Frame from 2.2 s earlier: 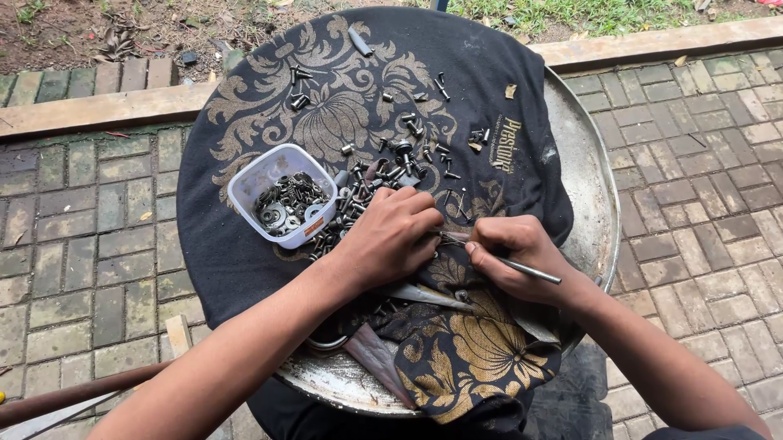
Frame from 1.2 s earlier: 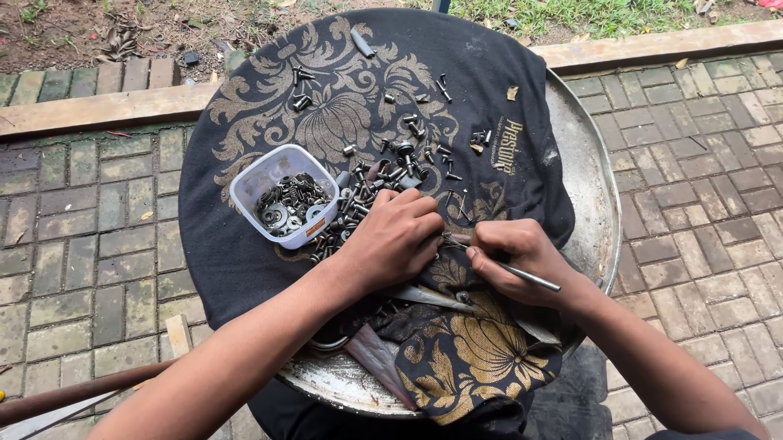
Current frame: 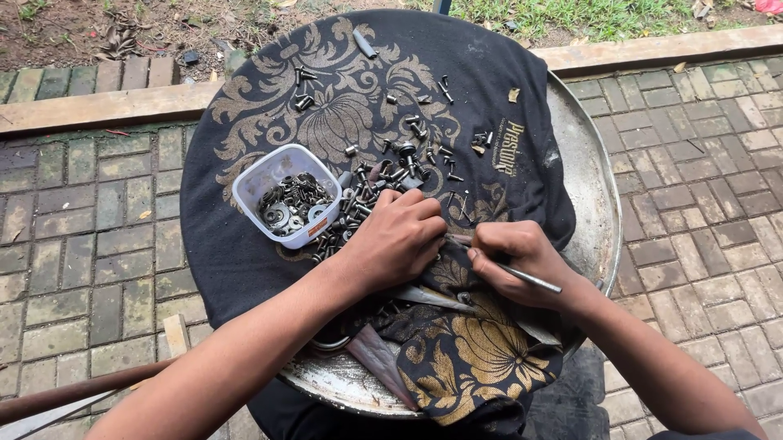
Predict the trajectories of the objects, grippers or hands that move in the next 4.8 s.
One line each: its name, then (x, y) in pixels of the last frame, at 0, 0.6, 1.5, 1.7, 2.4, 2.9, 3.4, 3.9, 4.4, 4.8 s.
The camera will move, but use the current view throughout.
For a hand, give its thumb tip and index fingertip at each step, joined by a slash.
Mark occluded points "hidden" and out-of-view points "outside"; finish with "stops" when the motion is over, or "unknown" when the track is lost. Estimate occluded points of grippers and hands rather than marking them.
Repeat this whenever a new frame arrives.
right hand: (467, 249)/(499, 267) (467, 249)/(498, 267) (470, 251)/(496, 269) (472, 243)/(500, 264) (481, 239)/(506, 266) (467, 255)/(495, 270) (466, 258)/(497, 273) (472, 247)/(501, 267) (472, 249)/(489, 258) (477, 252)/(492, 256)

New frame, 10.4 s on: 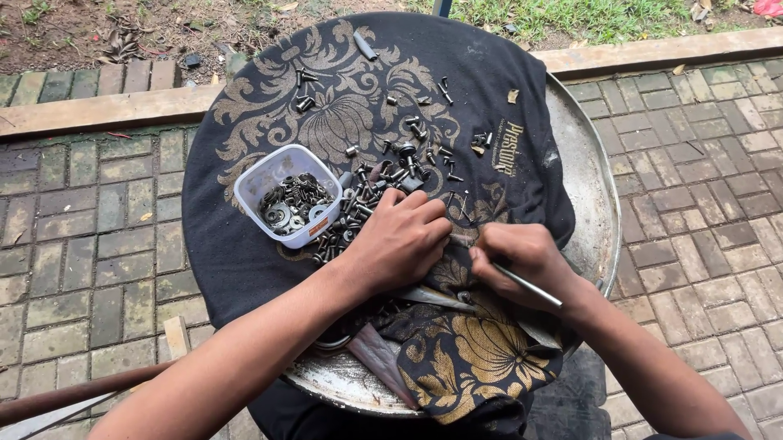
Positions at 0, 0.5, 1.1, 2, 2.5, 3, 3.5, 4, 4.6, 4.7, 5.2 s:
thin metal rod tool: (505, 273) (505, 272) (507, 280) (454, 196) stops
left hand: (442, 239)/(433, 234) (440, 239)/(433, 234) (442, 238)/(434, 235) (449, 222)/(439, 217) (513, 225)/(509, 218) (516, 238)/(531, 215) (519, 236)/(532, 225) (532, 238)/(528, 224) (528, 235)/(522, 222) (530, 234)/(524, 223) (529, 229)/(533, 224)
right hand: (470, 248)/(497, 265) (470, 248)/(498, 267) (467, 258)/(496, 273) (535, 233)/(571, 243) (531, 232)/(527, 213) (537, 209)/(534, 206) (537, 232)/(541, 225) (542, 237)/(550, 228) (557, 231)/(564, 220) (549, 233)/(551, 222) (537, 236)/(544, 223)

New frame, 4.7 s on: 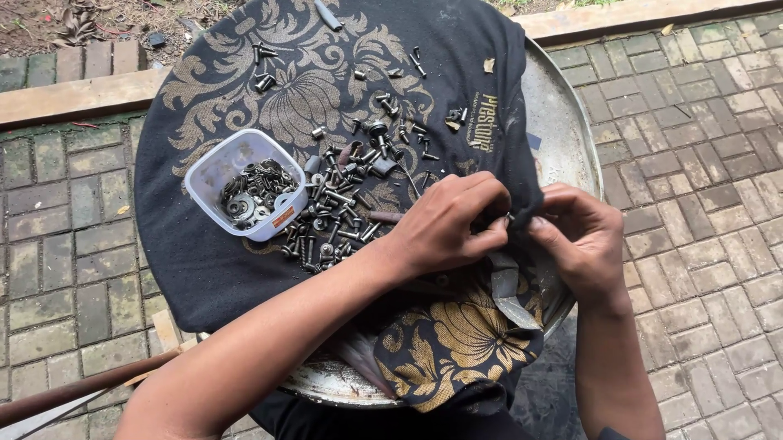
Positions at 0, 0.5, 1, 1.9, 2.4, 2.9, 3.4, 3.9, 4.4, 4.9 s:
small metal screw: (510, 216) (507, 216) (503, 216) (441, 196) (406, 185) (413, 192) (414, 196) (415, 197) (418, 203) (421, 196)
left hand: (505, 222)/(500, 210) (503, 217)/(508, 212) (500, 218)/(499, 210) (457, 229)/(465, 230) (391, 193)/(400, 185) (400, 190)/(409, 186) (405, 197)/(413, 195) (406, 201)/(409, 200) (406, 206)/(413, 205) (407, 198)/(415, 195)
right hand: (527, 220)/(529, 208) (514, 223)/(520, 209) (510, 217)/(513, 210) (582, 197)/(593, 205) (421, 187)/(429, 182) (421, 192)/(418, 195) (419, 192)/(419, 198) (421, 195)/(420, 202) (425, 194)/(431, 212) (430, 190)/(433, 203)

